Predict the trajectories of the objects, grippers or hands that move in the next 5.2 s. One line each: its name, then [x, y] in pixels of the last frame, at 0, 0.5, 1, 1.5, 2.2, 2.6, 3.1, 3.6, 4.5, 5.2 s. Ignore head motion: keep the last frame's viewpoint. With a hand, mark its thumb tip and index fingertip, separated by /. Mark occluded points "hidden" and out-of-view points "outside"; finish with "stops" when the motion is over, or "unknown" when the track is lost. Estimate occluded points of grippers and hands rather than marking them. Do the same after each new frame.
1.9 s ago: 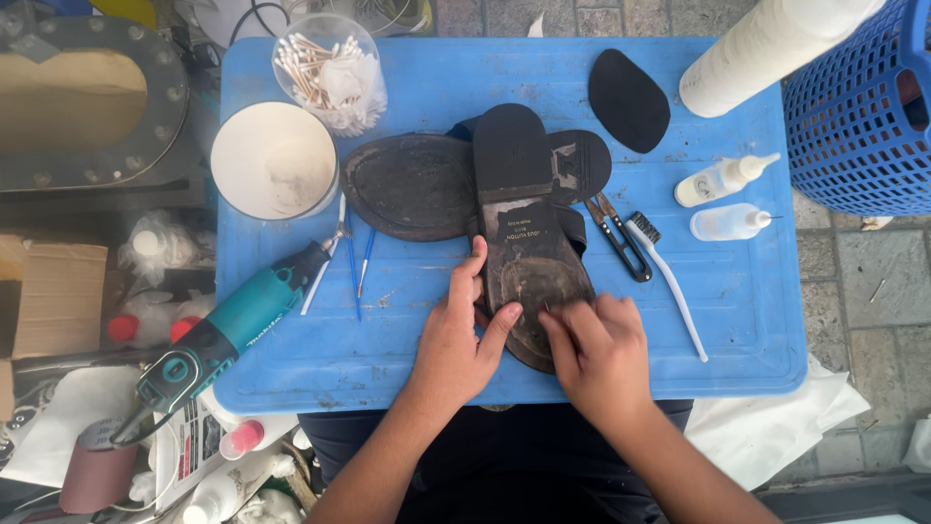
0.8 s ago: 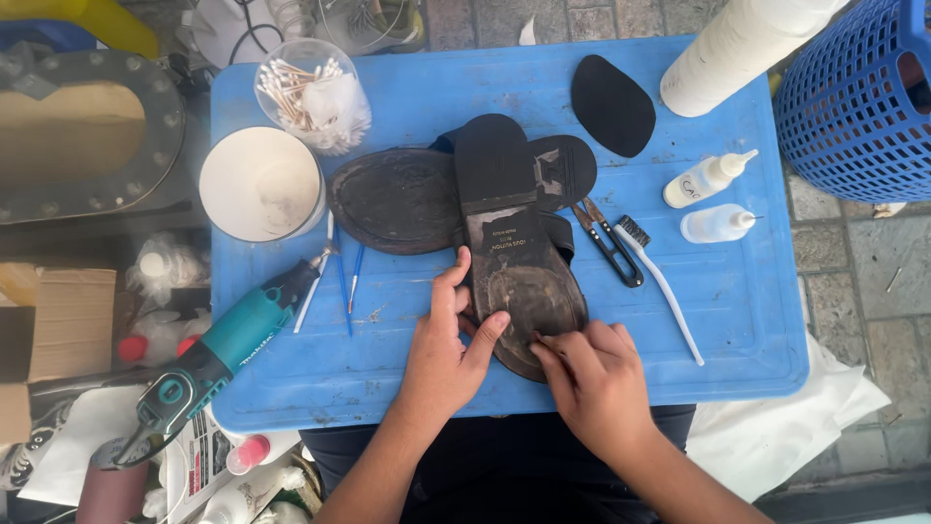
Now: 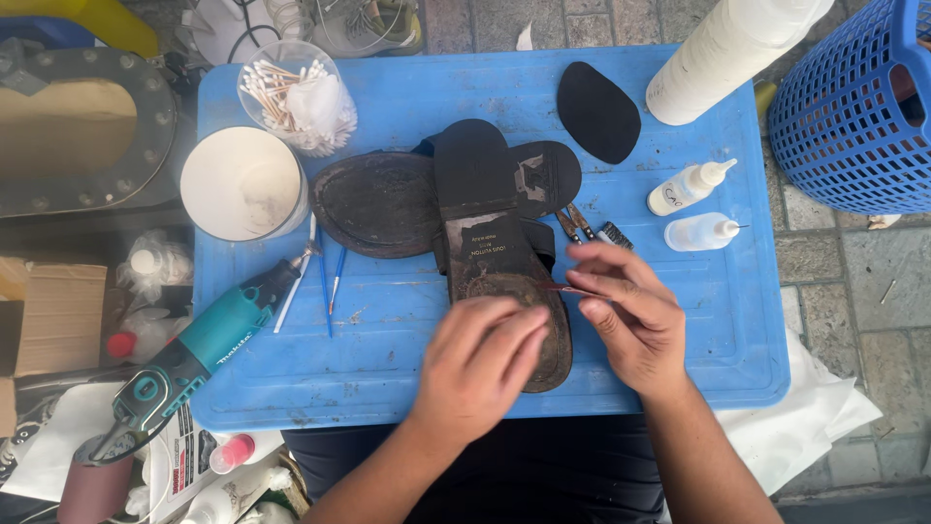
folded red sandpaper piece: [572, 291] [563, 296] [561, 302] [566, 321] [573, 316] [596, 295] [598, 341] [551, 318] [545, 321] [547, 324]
left hand: [546, 333]/[540, 307] [569, 327]/[551, 265] [549, 316]/[532, 284] [565, 316]/[556, 288] [564, 342]/[551, 315] outside/[574, 492] [465, 323]/[423, 287] [489, 324]/[440, 261] [489, 329]/[437, 245] [492, 329]/[441, 246]
right hand: [581, 306]/[574, 275] [580, 323]/[570, 291] [589, 309]/[589, 276] [584, 308]/[582, 286] [590, 298]/[588, 288] [585, 299]/[585, 280] [566, 336]/[578, 320] [532, 316]/[546, 307] stops

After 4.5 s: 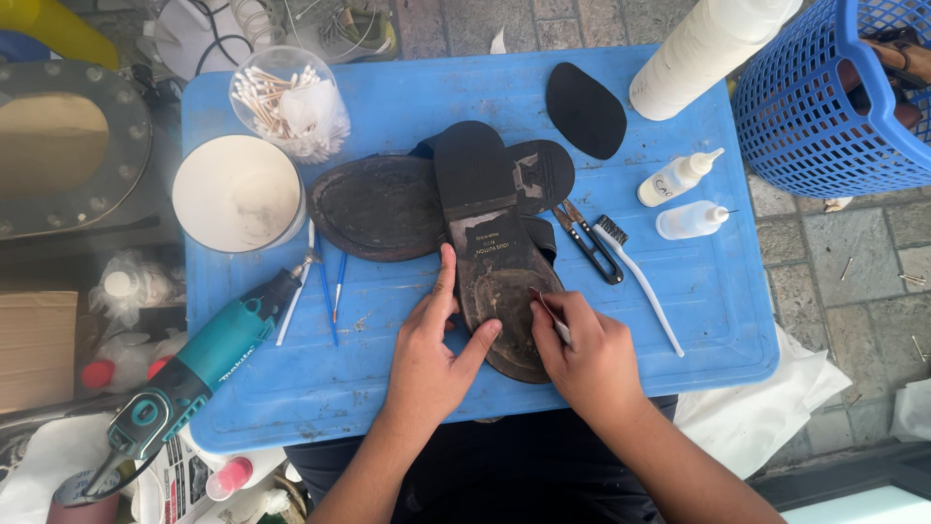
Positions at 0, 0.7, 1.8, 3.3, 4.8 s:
folded red sandpaper piece: [551, 316] [553, 318] [532, 338] [544, 325] [662, 309]
left hand: [498, 327]/[442, 246] [501, 327]/[445, 247] [502, 331]/[448, 249] [488, 325]/[449, 248] [527, 351]/[462, 267]
right hand: [537, 314]/[552, 306] [539, 313]/[554, 305] [524, 343]/[532, 330] [524, 323]/[530, 312] [651, 300]/[651, 289]

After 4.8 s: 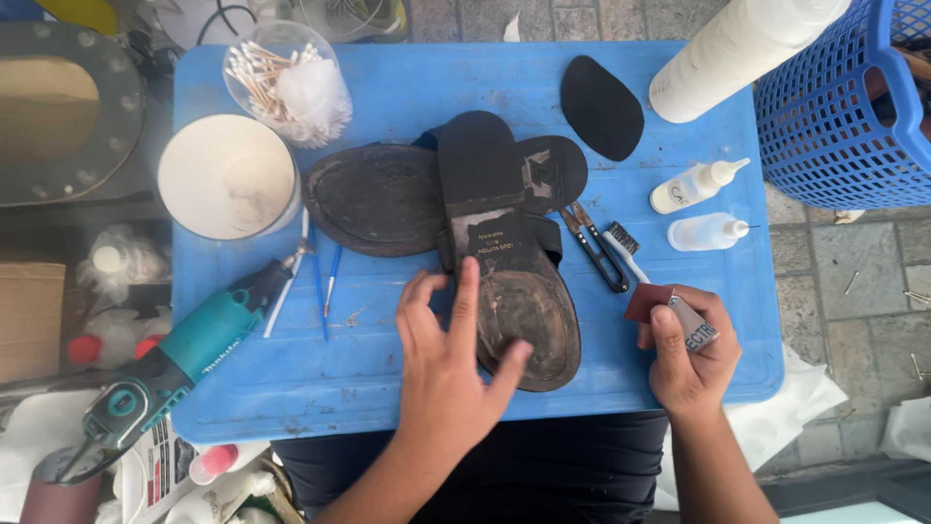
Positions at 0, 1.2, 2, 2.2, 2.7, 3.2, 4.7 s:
folded red sandpaper piece: [669, 313] [664, 319] [652, 321] [639, 332] [578, 336] [549, 310] [514, 340]
left hand: [527, 350]/[463, 261] [625, 435]/[575, 329] [478, 320]/[461, 296] [474, 313]/[450, 284] [495, 344]/[451, 258] [517, 395]/[455, 250] [513, 386]/[458, 249]
right hand: [658, 303]/[659, 291] [657, 308]/[659, 298] [634, 317]/[655, 291] [615, 329]/[631, 304] [559, 346]/[561, 309] [531, 314]/[544, 283] [494, 340]/[494, 304]

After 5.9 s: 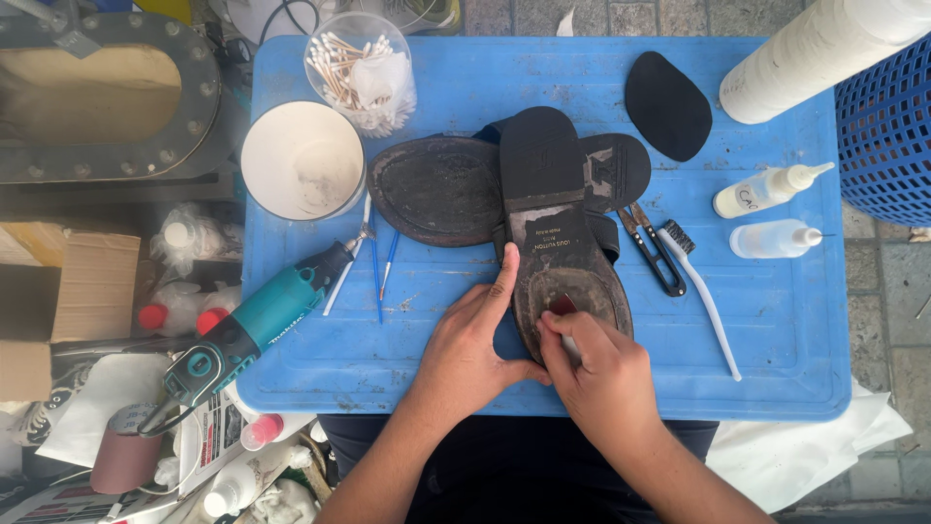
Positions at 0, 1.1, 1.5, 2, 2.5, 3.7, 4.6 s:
folded red sandpaper piece: [564, 322] [561, 297] [571, 290] [569, 310] [574, 320] [400, 283] [413, 297]
black-handled thread snips: [652, 249] [652, 249] [652, 249] [652, 249] [652, 249] [645, 250] [671, 255]
left hand: [555, 386]/[509, 241] [551, 388]/[509, 242] [555, 388]/[509, 240] [555, 387]/[509, 239] [558, 388]/[512, 243] [395, 294]/[374, 260] [480, 319]/[471, 282]
right hand: [541, 324]/[551, 316] [542, 311]/[552, 305] [551, 306]/[562, 300] [549, 323]/[560, 323] [552, 329]/[564, 326] [646, 272]/[658, 252] [696, 279]/[688, 254]

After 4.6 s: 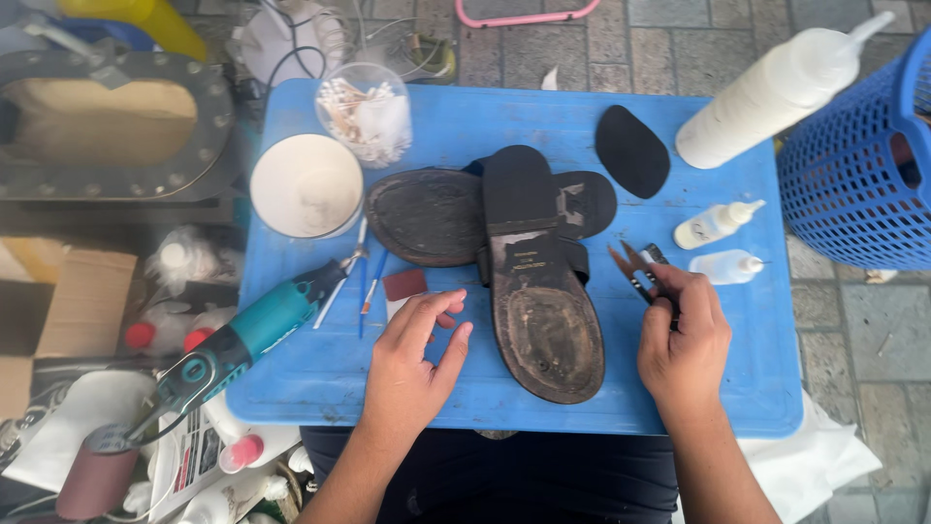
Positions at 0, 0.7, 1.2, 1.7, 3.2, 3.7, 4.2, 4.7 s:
black-handled thread snips: [644, 277] [594, 313] [580, 316] [604, 322] hidden hidden hidden hidden
black sandal with gold lettering on worn sole: [529, 269] [534, 270] [529, 268] [528, 292] stops
left hand: [471, 328]/[463, 292] [524, 335]/[481, 262] [527, 347]/[481, 261] [527, 332]/[512, 293] [401, 485]/[361, 456] outside [197, 464]/[127, 426] [480, 335]/[463, 301]
right hand: [666, 297]/[658, 274] [573, 314]/[577, 292] [572, 317]/[577, 311] [599, 330]/[593, 315] [648, 373]/[645, 344] [643, 366]/[646, 342] [628, 356]/[635, 335] [591, 352]/[596, 333]

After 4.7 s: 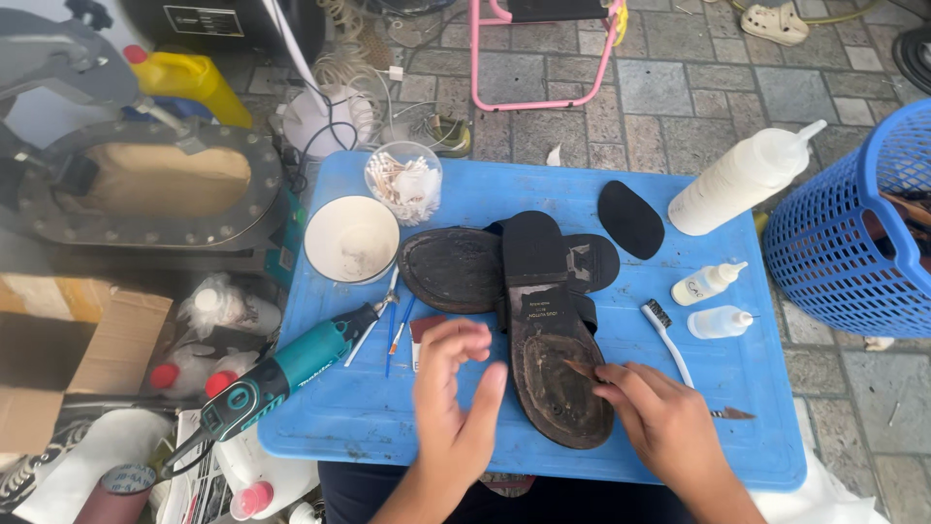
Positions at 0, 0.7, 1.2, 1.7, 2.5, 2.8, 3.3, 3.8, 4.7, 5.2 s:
left hand: [500, 369]/[484, 337] [533, 343]/[527, 314] stops
right hand: [600, 391]/[605, 372] [590, 387]/[587, 372] [592, 383]/[591, 365] [585, 381]/[584, 369] [583, 362]/[593, 357] stops

